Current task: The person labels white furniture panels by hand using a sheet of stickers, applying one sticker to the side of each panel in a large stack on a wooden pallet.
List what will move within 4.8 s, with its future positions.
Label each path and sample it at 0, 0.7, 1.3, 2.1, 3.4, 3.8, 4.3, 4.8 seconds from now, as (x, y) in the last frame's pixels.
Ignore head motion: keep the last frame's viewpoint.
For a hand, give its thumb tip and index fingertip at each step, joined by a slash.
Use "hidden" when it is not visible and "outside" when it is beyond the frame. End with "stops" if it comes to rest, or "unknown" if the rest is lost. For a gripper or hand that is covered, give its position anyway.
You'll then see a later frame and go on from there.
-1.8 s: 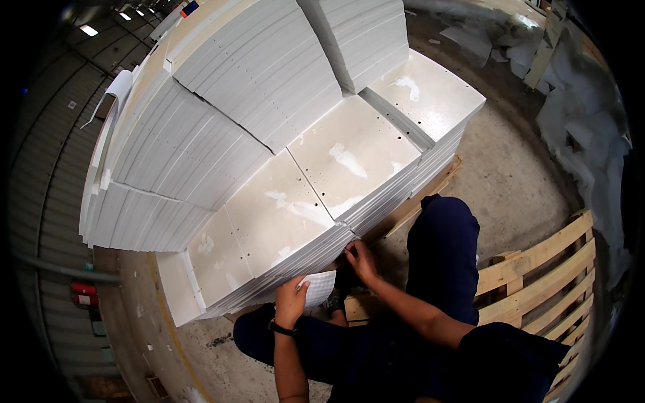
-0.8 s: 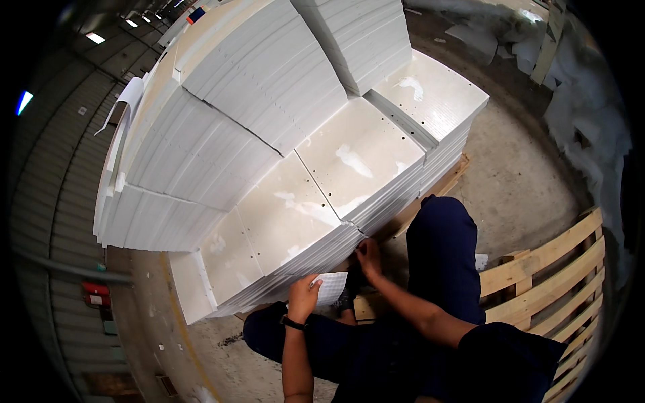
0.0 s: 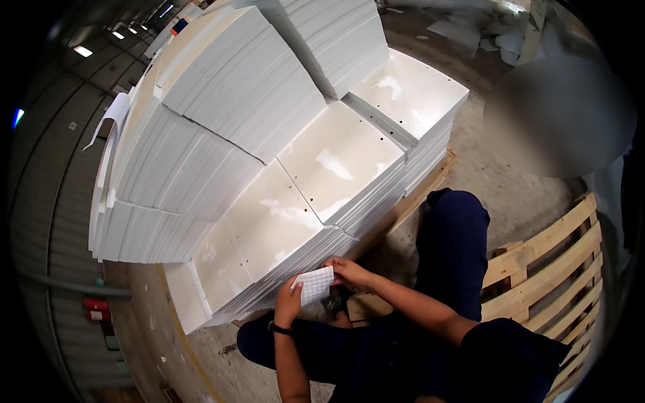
white sticker sheet: (314, 284) (316, 269) (313, 265) (318, 279) (331, 296) (336, 304) (336, 306) (341, 305)
left hand: (302, 282)/(300, 275) (304, 284)/(291, 264) (311, 282)/(304, 271) (312, 279)/(307, 275) (321, 279)/(320, 274) (321, 279)/(320, 277) (320, 280)/(319, 279) (326, 279)/(325, 281)
right hand: (326, 263)/(321, 265) (326, 272)/(322, 262) stops

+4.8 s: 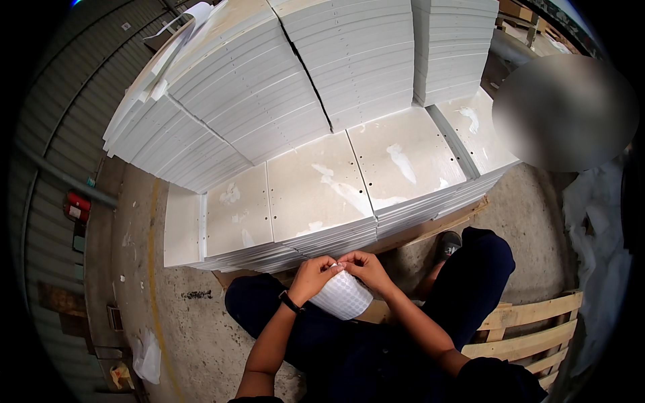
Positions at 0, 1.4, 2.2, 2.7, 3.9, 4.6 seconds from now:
white sticker sheet: (344, 296) (343, 301) (342, 289) (343, 292) (329, 288) (329, 288)
left hand: (341, 267)/(336, 267) (340, 266)/(341, 258) (341, 274)/(340, 248) (343, 267)/(341, 245) (316, 269)/(318, 256) (315, 268)/(318, 257)
right hand: (343, 263)/(338, 262) (346, 261)/(345, 258) (348, 268)/(342, 256) (346, 266)/(346, 256) (366, 251)/(370, 250) (361, 249)/(366, 250)

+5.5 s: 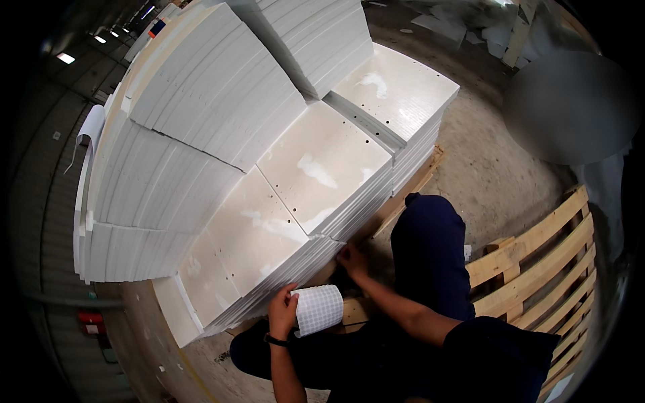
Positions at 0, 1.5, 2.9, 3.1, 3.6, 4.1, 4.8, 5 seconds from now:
white sticker sheet: hidden (320, 309) (323, 312) (322, 313) (324, 318) (325, 332) (324, 329) (316, 329)
right hand: (337, 256)/(344, 252) (338, 257)/(340, 252) (338, 256)/(341, 249) (345, 253)/(343, 249) (352, 248)/(353, 244) (307, 281)/(305, 278) (299, 301)/(296, 293) (301, 310)/(291, 286)

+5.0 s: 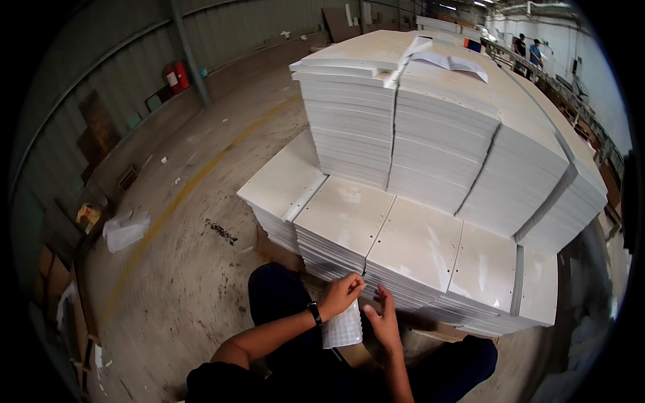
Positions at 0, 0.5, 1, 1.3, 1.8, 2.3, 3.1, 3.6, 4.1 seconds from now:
white sticker sheet: (343, 326) (361, 307) (353, 315) (386, 327) (382, 328) (370, 328) (378, 327) (372, 320) (372, 320)
left hand: (362, 286)/(360, 282) (343, 248)/(344, 248) (344, 250)/(339, 256) (388, 322)/(390, 312) (377, 319)/(381, 306) (372, 313)/(376, 310) (375, 313)/(383, 309) (341, 261)/(341, 260) (343, 254)/(342, 254)
right hand: (362, 308)/(378, 290) (365, 309)/(368, 305) (360, 318)/(363, 313) (385, 333)/(390, 326) (394, 322)/(397, 325) (377, 320)/(382, 323) (388, 314)/(385, 313) stops

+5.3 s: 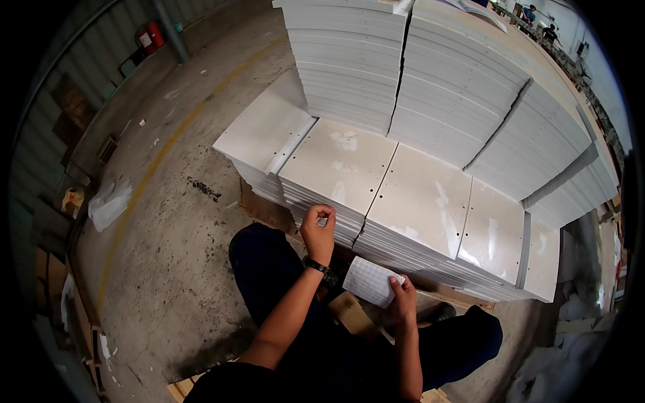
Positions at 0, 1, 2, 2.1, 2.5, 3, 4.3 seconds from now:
left hand: (333, 211)/(328, 212) (335, 215)/(332, 213) (333, 221)/(327, 214) (337, 222)/(333, 214) (335, 221)/(332, 216) (335, 221)/(334, 219) (383, 273)/(386, 268)

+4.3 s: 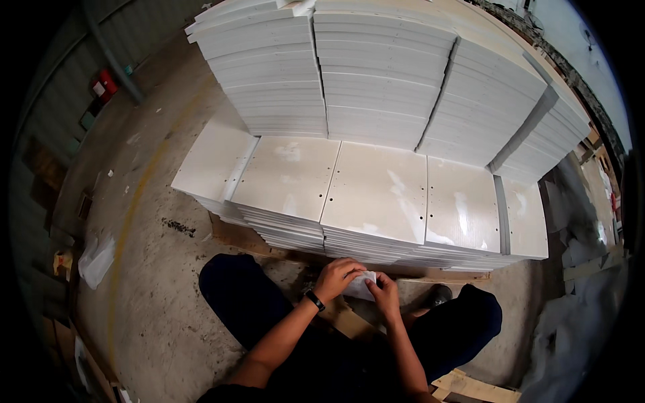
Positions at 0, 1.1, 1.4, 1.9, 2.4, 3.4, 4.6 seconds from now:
white sticker sheet: (362, 285) (355, 282) (355, 284) (356, 284) (356, 285) (357, 285) (378, 278)
left hand: (360, 272)/(361, 267) (315, 242)/(314, 243) (305, 235)/(304, 234) (305, 235)/(304, 235) (305, 236)/(300, 241) (308, 232)/(299, 235) (368, 281)/(366, 276)
right hand: (366, 280)/(366, 277) (369, 274)/(372, 274) (368, 274)/(371, 274) (371, 274)/(373, 275) (370, 275)/(372, 276) (370, 275)/(373, 276) (396, 282)/(402, 275)

